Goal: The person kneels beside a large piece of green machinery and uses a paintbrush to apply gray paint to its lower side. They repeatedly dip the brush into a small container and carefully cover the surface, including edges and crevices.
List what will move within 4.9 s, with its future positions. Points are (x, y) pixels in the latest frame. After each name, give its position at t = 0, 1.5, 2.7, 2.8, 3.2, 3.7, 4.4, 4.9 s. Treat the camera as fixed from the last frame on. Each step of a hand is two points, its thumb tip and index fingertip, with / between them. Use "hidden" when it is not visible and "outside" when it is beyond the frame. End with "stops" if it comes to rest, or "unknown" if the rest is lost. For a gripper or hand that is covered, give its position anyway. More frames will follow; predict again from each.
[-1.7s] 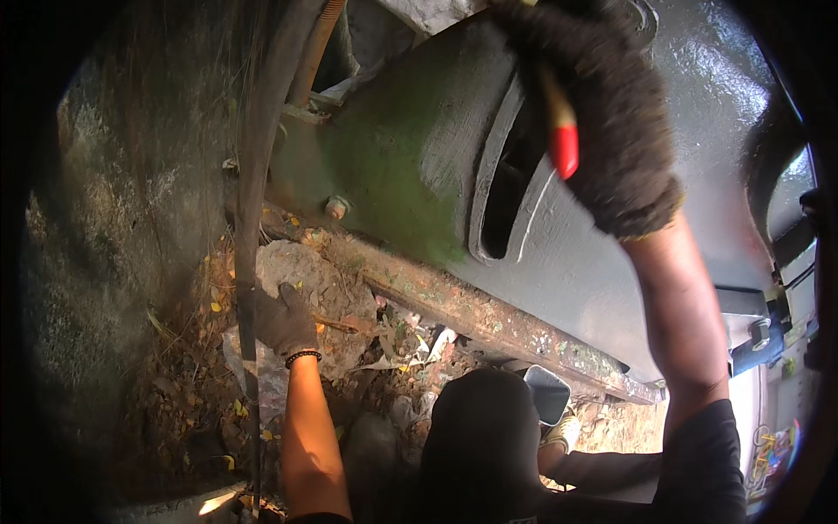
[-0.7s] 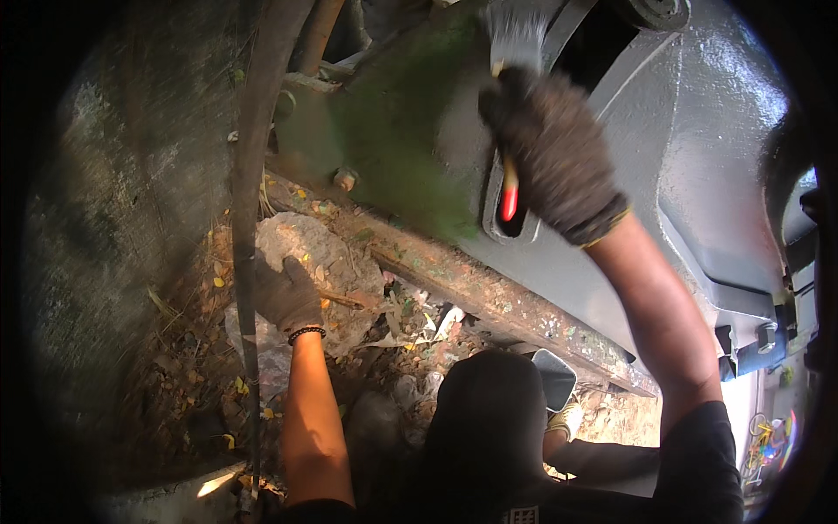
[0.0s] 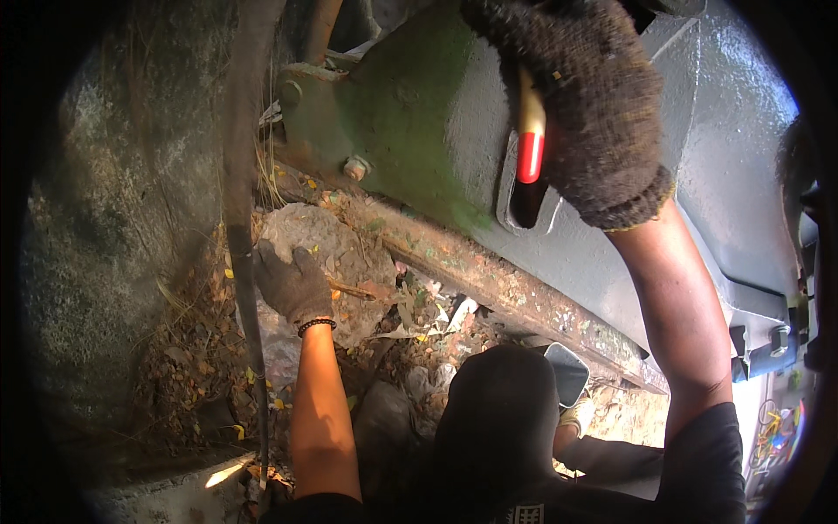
paintbrush with red-tipped wooden handle: (528, 79) (525, 39) (531, 126) (553, 107) (532, 223) (547, 209) (511, 295) (523, 291)
right hand: (513, 66)/(496, 25) (525, 52)/(490, 4) (512, 149)/(484, 100) (530, 150)/(512, 107) (519, 259)/(495, 221) (515, 252)/(502, 223) (511, 312)/(499, 294) (512, 316)/(504, 292)

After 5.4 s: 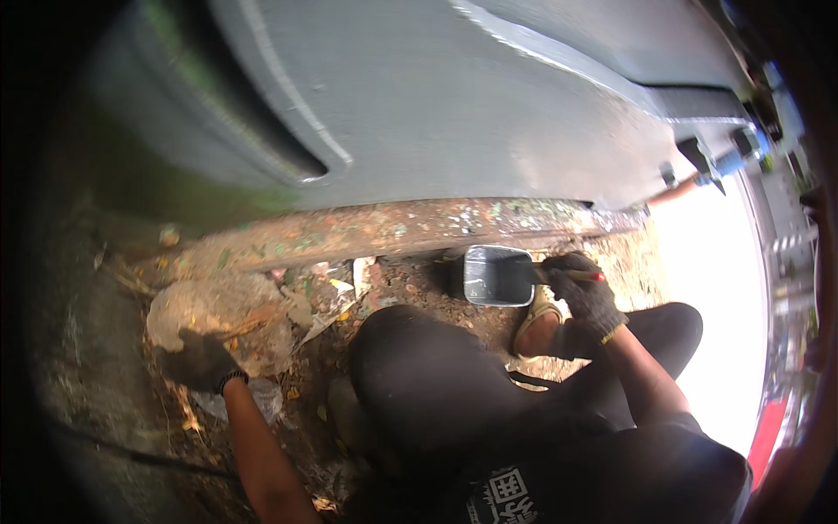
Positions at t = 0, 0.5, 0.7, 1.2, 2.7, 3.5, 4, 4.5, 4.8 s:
paintbrush with red-tipped wooden handle: (550, 274) (522, 276) (519, 273) (523, 269) (543, 269) (556, 264) (573, 257) (582, 251) (546, 189)
right hand: (543, 289)/(539, 269) (513, 285)/(505, 273) (515, 282)/(508, 270) (521, 271)/(511, 264) (548, 260)/(547, 259) (562, 257)/(558, 253) (576, 265)/(576, 254) (576, 253)/(583, 240) (544, 207)/(542, 167)

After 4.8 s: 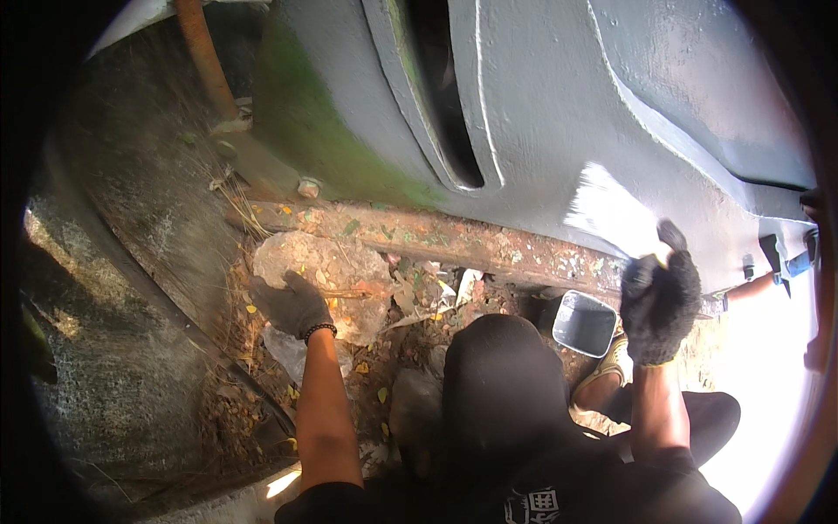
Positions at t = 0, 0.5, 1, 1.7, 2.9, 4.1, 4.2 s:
paintbrush with red-tipped wooden handle: (648, 252) (375, 49) (407, 234) (340, 89) (281, 16) (449, 248) (450, 247)
right hand: (644, 266)/(649, 233) (357, 101)/(321, 65) (409, 263)/(406, 253) (318, 167)/(321, 140) (269, 53)/(241, 31) (446, 270)/(432, 256) (444, 273)/(429, 259)

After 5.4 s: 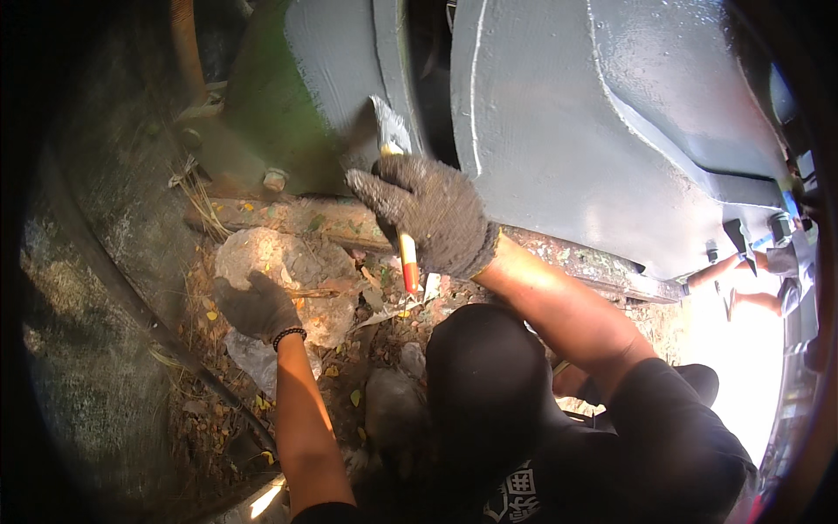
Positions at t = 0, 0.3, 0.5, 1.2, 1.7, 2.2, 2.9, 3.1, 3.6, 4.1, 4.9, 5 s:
paintbrush with red-tipped wooden handle: (397, 177) (408, 217) (415, 234) (431, 211) (446, 239) (454, 231) (457, 224) (461, 227) (484, 222) (473, 237) (431, 239) (421, 216)
right hand: (387, 222)/(353, 185) (403, 255)/(387, 227) (418, 265)/(394, 240) (443, 264)/(418, 241) (454, 276)/(435, 259) (456, 262)/(431, 237) (454, 270)/(433, 237) (469, 280)/(446, 245) (496, 268)/(464, 248) (484, 262)/(451, 246) (429, 246)/(402, 230) (422, 237)/(396, 217)

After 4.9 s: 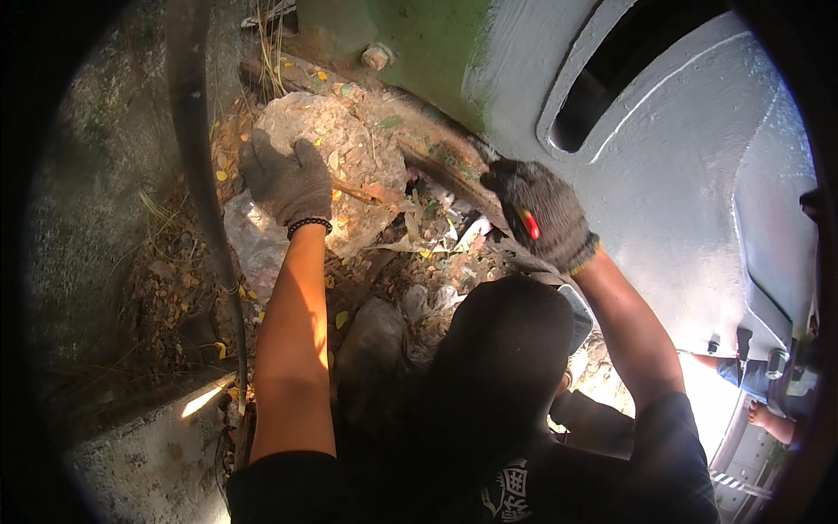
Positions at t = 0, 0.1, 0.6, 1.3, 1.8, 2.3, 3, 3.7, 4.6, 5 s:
paintbrush with red-tipped wooden handle: (511, 194) (512, 168) (477, 189) (485, 175) (520, 113) (454, 161) (467, 148) (465, 148) (489, 49) (543, 30)
right hand: (504, 200)/(488, 171) (502, 188)/(487, 155) (470, 217)/(456, 198) (474, 212)/(457, 196) (492, 162)/(471, 127) (448, 181)/(416, 149) (464, 177)/(439, 147) (462, 173)/(442, 152) (476, 105)/(456, 81) (526, 33)/(498, 1)

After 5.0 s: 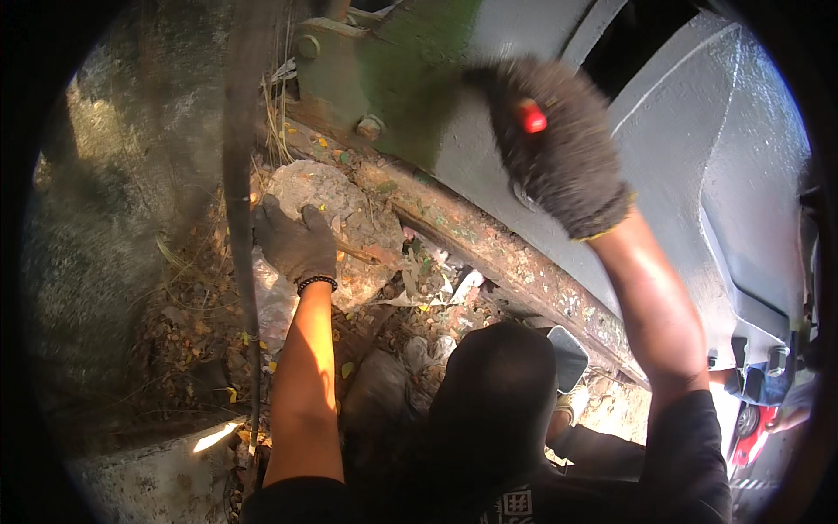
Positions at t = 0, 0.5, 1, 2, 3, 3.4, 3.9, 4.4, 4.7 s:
paintbrush with red-tipped wooden handle: (511, 102) (463, 237) (524, 106) (588, 363) (581, 384) (620, 362) (521, 199) (499, 164) (446, 240)
left hand: (305, 208)/(266, 197) (307, 206)/(268, 195) (304, 206)/(267, 196) (293, 200)/(255, 192) (291, 200)/(250, 189) (293, 204)/(254, 198) (302, 205)/(264, 195) stops
right hand: (496, 107)/(472, 80) (456, 258)/(446, 242) (499, 170)/(470, 139) (589, 363)/(587, 357) (588, 379)/(580, 377) (632, 364)/(621, 351) (521, 214)/(521, 182) (496, 217)/(470, 190) (446, 251)/(436, 232)

